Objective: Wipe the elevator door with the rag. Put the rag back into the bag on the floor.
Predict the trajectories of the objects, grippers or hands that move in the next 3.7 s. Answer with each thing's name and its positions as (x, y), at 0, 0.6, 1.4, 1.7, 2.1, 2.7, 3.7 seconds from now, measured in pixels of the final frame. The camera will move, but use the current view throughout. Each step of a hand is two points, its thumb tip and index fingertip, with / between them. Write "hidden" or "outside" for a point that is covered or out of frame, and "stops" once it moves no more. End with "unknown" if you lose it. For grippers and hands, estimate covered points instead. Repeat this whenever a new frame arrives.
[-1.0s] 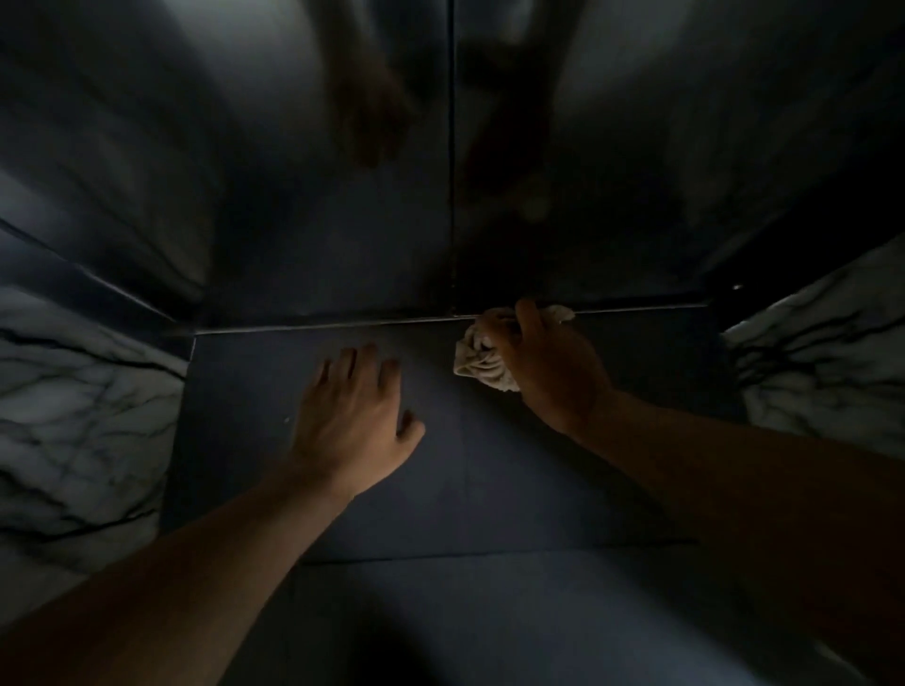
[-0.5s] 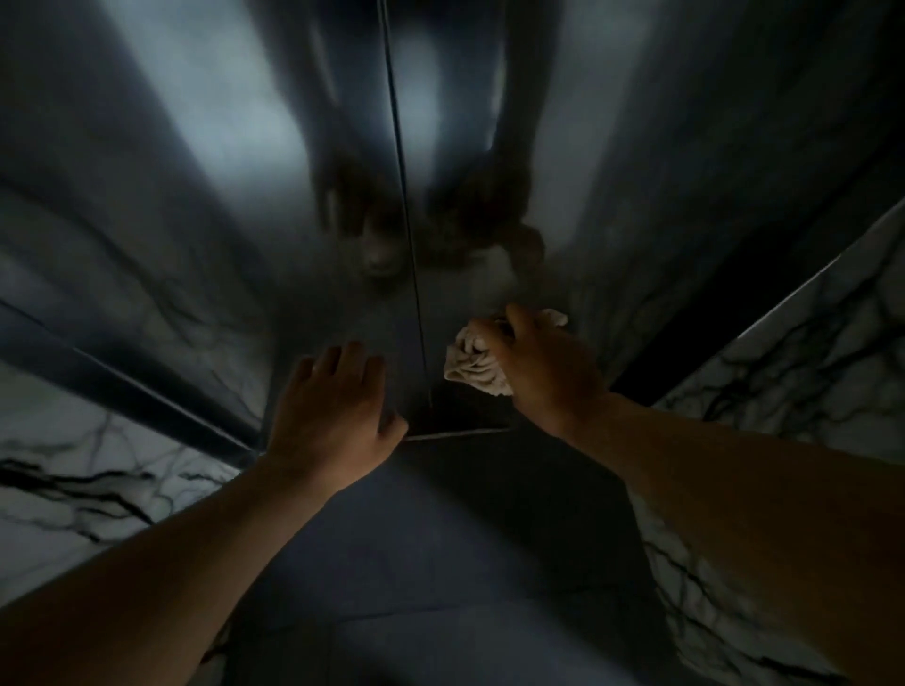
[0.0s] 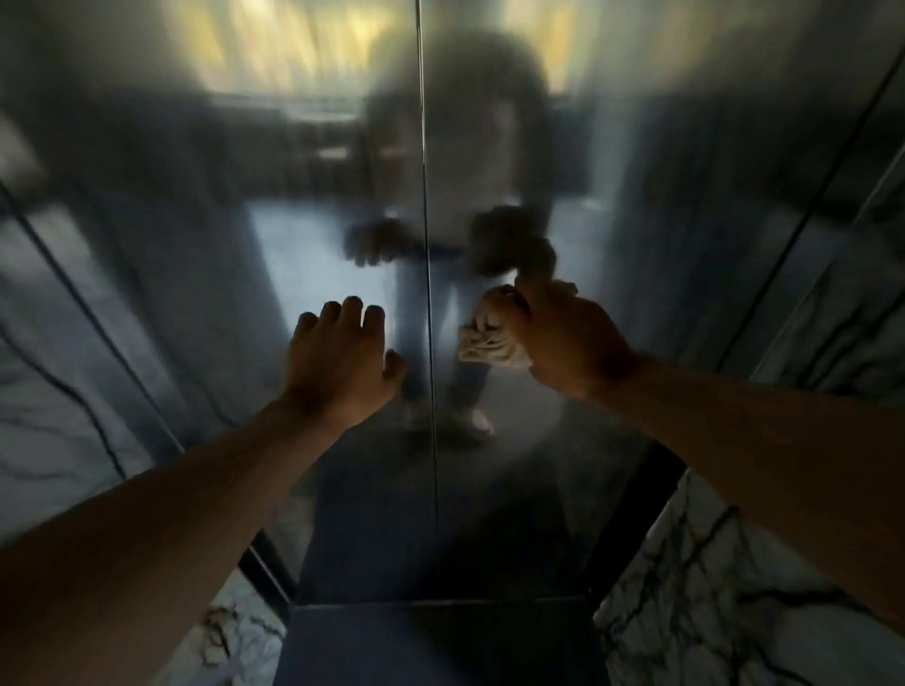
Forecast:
crumpled beige rag: (499, 334) hidden hidden hidden hidden hidden outside

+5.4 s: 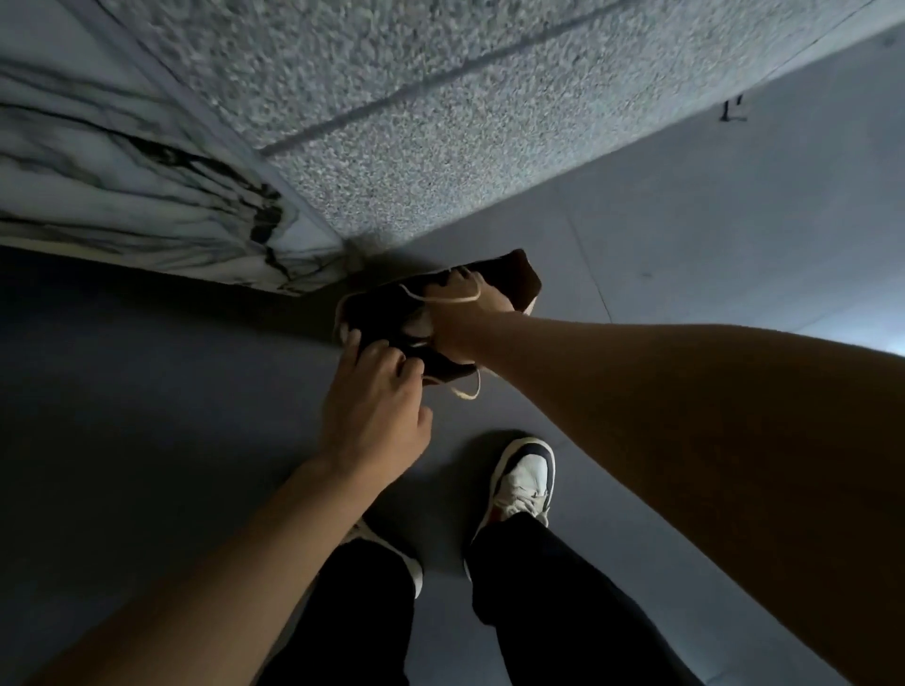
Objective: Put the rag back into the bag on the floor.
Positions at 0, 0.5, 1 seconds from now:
left hand: (414, 411)/(408, 383) (408, 380)/(410, 380) (389, 397)/(393, 370)

